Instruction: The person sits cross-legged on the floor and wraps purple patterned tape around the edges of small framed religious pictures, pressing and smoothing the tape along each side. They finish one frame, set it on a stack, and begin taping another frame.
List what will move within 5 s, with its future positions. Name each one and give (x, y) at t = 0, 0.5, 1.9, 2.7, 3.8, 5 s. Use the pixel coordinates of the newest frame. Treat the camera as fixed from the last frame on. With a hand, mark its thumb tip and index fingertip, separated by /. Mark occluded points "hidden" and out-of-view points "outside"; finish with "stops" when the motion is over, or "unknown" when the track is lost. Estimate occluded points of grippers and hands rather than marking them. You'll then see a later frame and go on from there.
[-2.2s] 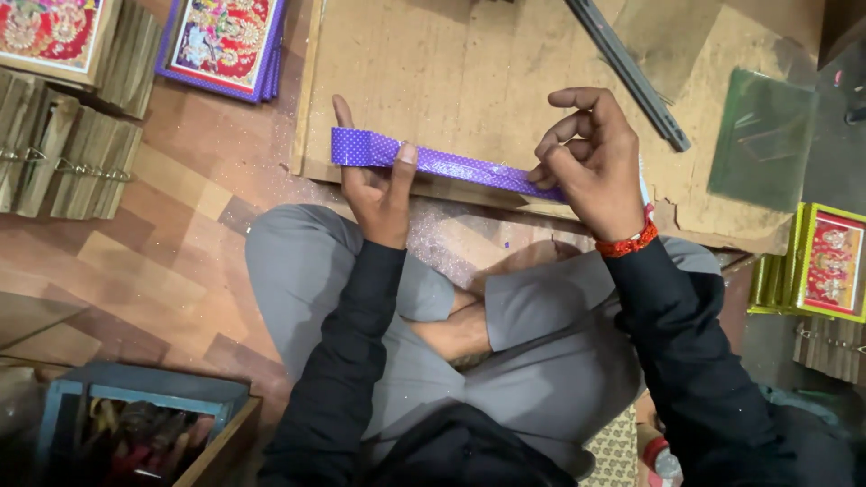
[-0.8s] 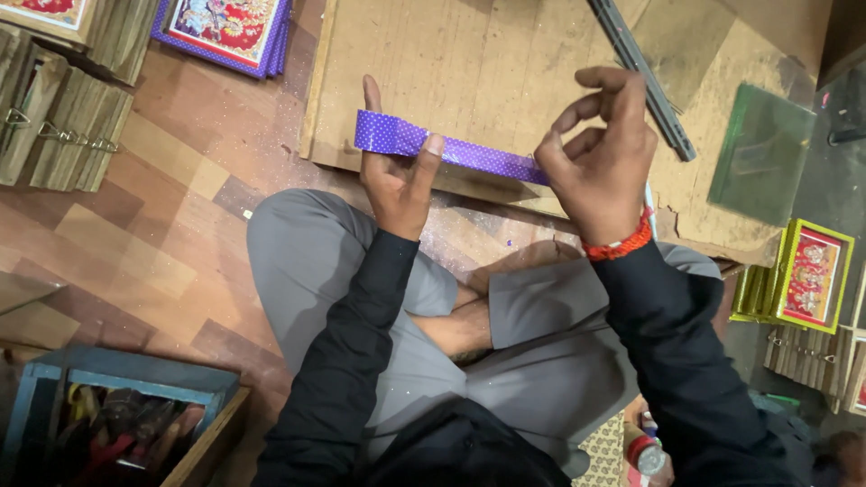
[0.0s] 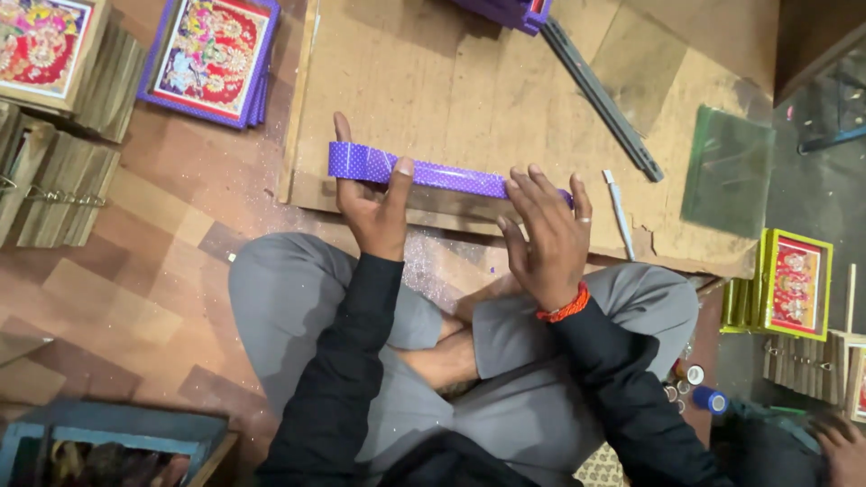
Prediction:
purple-edged framed deity picture: (467, 192) (464, 194) (457, 212) (519, 227) (518, 228) (455, 267)
purple dotted tape roll: (348, 161) (341, 161) (352, 186) (414, 198) (429, 201) (376, 150)
left hand: (408, 162)/(337, 119) (402, 163)/(332, 122) (413, 187)/(340, 148) (497, 240)/(407, 151) (508, 253)/(424, 152) (399, 156)/(385, 110)
right hand: (506, 217)/(509, 182) (532, 216)/(524, 188) (473, 215)/(462, 191) (549, 238)/(563, 225) (558, 246)/(573, 233) (482, 298)/(490, 265)

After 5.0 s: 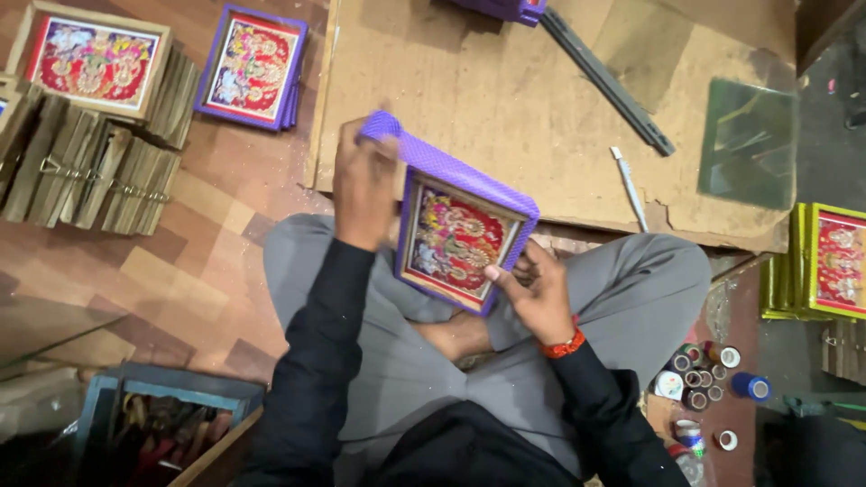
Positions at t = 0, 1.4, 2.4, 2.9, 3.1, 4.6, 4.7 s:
purple-edged framed deity picture: (460, 238) (479, 252) (456, 157) (464, 153) (454, 152) (448, 182) (447, 182)
purple dotted tape roll: (380, 130) (417, 161) (357, 98) (361, 111) (357, 112) (349, 144) (349, 145)
left hand: (399, 133)/(388, 95) (463, 184)/(422, 124) (423, 110)/(349, 45) (413, 105)/(343, 67) (414, 110)/(344, 74) (430, 165)/(337, 110) (432, 165)/(340, 110)
right hand: (491, 271)/(498, 241) (557, 265)/(537, 211) (458, 124)/(474, 120) (436, 154)/(423, 106) (484, 166)/(463, 118) (401, 122)/(389, 100) (392, 132)/(389, 114)

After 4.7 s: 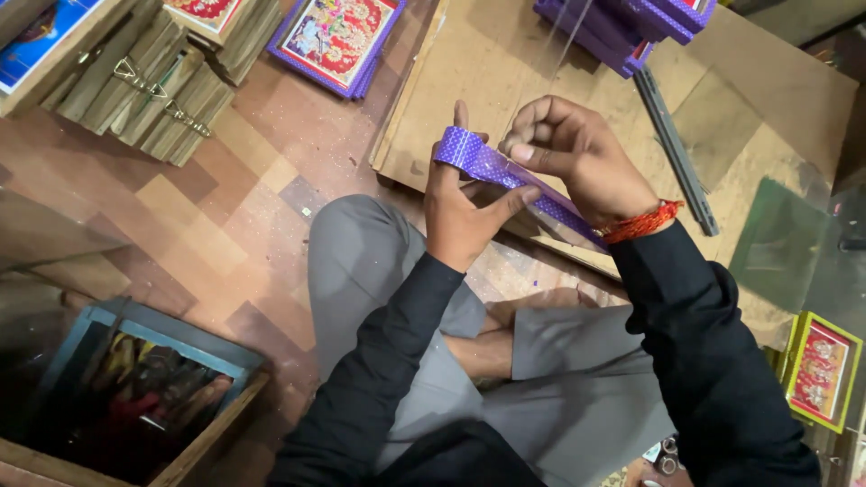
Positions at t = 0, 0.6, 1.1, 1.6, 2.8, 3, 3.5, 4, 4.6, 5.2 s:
purple-edged framed deity picture: (547, 214) (551, 221) (563, 195) (560, 211) (552, 194) (552, 192) (523, 63) (334, 17) (352, 34) (352, 34)
purple dotted tape roll: (457, 147) (454, 153) (482, 131) (494, 121) (483, 122) (474, 115) hidden hidden (439, 138) (439, 138)
wooden framed red deity picture: (206, 11) (206, 11) (206, 11) (206, 11) (206, 11) (206, 11) (206, 11) (206, 11) outside (563, 213)
left hand: (537, 192)/(458, 109) (538, 191)/(449, 109) (528, 162)/(491, 102) (504, 162)/(503, 102) (503, 132)/(494, 97) (503, 130)/(492, 92) (444, 174)/(433, 145) (250, 30)/(226, 22) (314, 24)/(324, 26) (444, 199)/(483, 181)
right hand: (512, 150)/(514, 131) (556, 138)/(574, 112) (659, 164)/(660, 146) (518, 182)/(522, 150) (603, 212)/(623, 208) (573, 219)/(593, 215) (552, 132)/(554, 115) (353, 50)/(373, 19) (628, 189)/(630, 173) (591, 223)/(581, 188)

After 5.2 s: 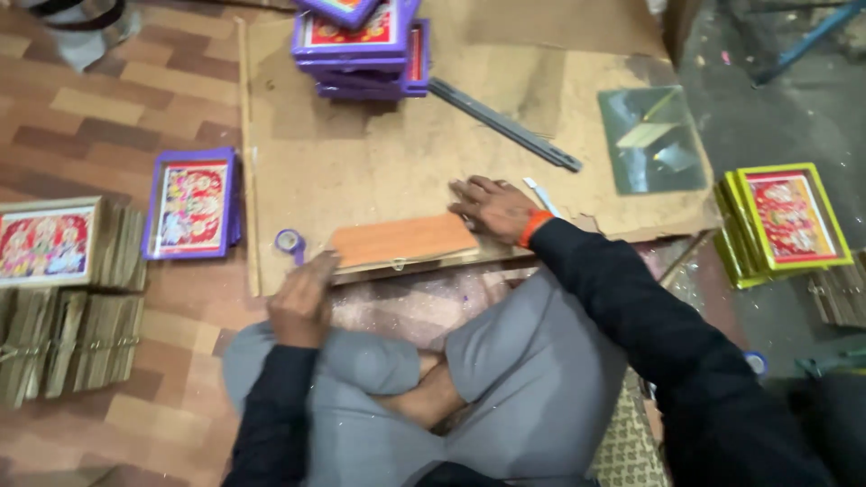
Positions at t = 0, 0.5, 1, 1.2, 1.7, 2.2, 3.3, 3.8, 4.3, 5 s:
purple dotted tape roll: (288, 242) (288, 242) (288, 242) (288, 242) (288, 242) (288, 242) (288, 242) (282, 245) (410, 295) (431, 313)
wooden framed red deity picture: (403, 245) (396, 236) (398, 235) (394, 235) (395, 237) (398, 236) (398, 232) (388, 228) stops
clear glass sheet: (652, 139) (652, 139) (657, 136) (666, 108) (407, 234) (403, 239) (401, 232) (390, 228) (381, 228) (381, 228)
left hand: (317, 287)/(332, 257) (331, 229)/(321, 196) (358, 259)/(362, 235) (336, 265)/(331, 241) (354, 287)/(340, 257) (350, 287)/(342, 267) (346, 268)/(336, 247) (298, 247)/(281, 237) (403, 310)/(394, 301) (317, 243)/(315, 251)
right hand: (474, 221)/(445, 200) (618, 189)/(630, 130) (672, 166)/(666, 154) (647, 123)/(657, 109) (455, 229)/(461, 213) (457, 289)/(452, 265) (448, 291)/(446, 277) (431, 300)/(433, 275) (412, 308)/(407, 287) (435, 332)/(435, 305)

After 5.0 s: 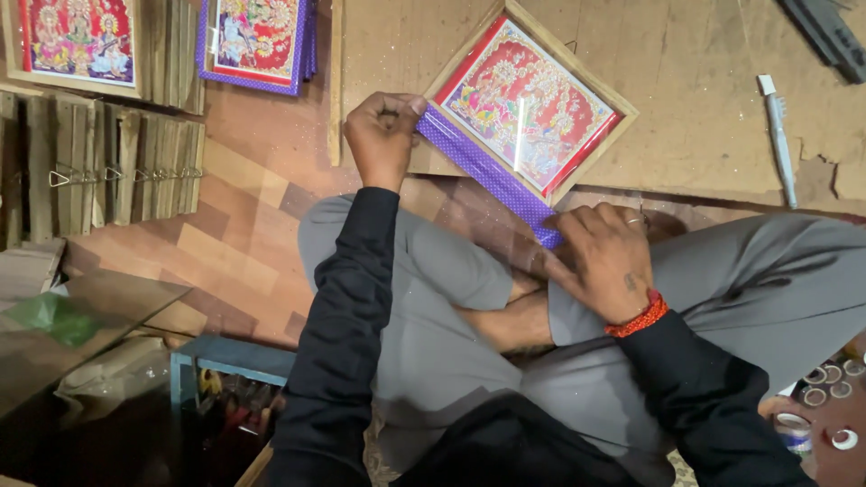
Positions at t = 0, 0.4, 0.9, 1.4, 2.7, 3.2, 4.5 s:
purple dotted tape roll: (549, 234) (557, 237) (556, 239) (555, 235) (562, 224) (577, 212) (600, 215)
wooden framed red deity picture: (529, 106) (529, 106) (529, 106) (529, 106) (527, 123) (521, 144) (517, 143)
clear glass sheet: (529, 106) (529, 106) (529, 106) (529, 106) (527, 123) (521, 144) (517, 143)
left hand: (418, 99)/(413, 110) (420, 98)/(415, 108) (420, 99)/(411, 113) (423, 99)/(413, 114) (459, 136)/(452, 95) (446, 192)/(450, 150) (419, 193)/(448, 161)
right hand: (546, 257)/(557, 225) (550, 256)/(557, 224) (554, 262)/(550, 212) (557, 254)/(549, 213) (563, 197)/(556, 171) (566, 216)/(565, 183) (442, 186)/(437, 131)

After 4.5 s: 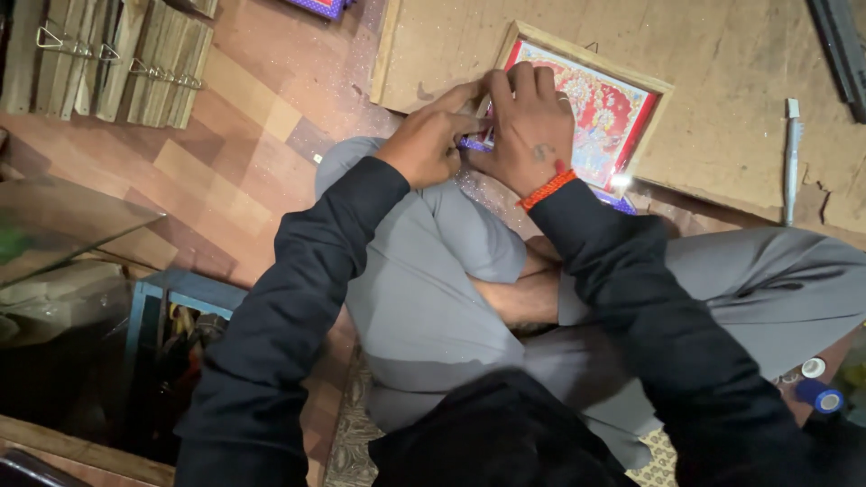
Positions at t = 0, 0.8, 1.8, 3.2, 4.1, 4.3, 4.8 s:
purple dotted tape roll: (622, 206) (622, 206) outside (466, 43) (460, 72) (469, 88) (482, 105)
wooden framed red deity picture: (579, 115) (569, 113) (587, 87) (637, 113) (590, 160) (605, 169) (629, 186)
clear glass sheet: (579, 115) (569, 113) (587, 87) (637, 113) (590, 160) (605, 169) (629, 186)
left hand: (448, 153)/(485, 126) (451, 138)/(492, 113) (547, 1)/outside (536, 78)/(465, 1) (499, 108)/(487, 51) (508, 107)/(509, 82) (520, 130)/(540, 118)
right hand: (476, 150)/(490, 90) (538, 241)/(545, 207) (614, 89)/(635, 59) (541, 72)/(537, 34) (736, 190)/(738, 164) (731, 234)/(792, 173) (761, 241)/(833, 255)

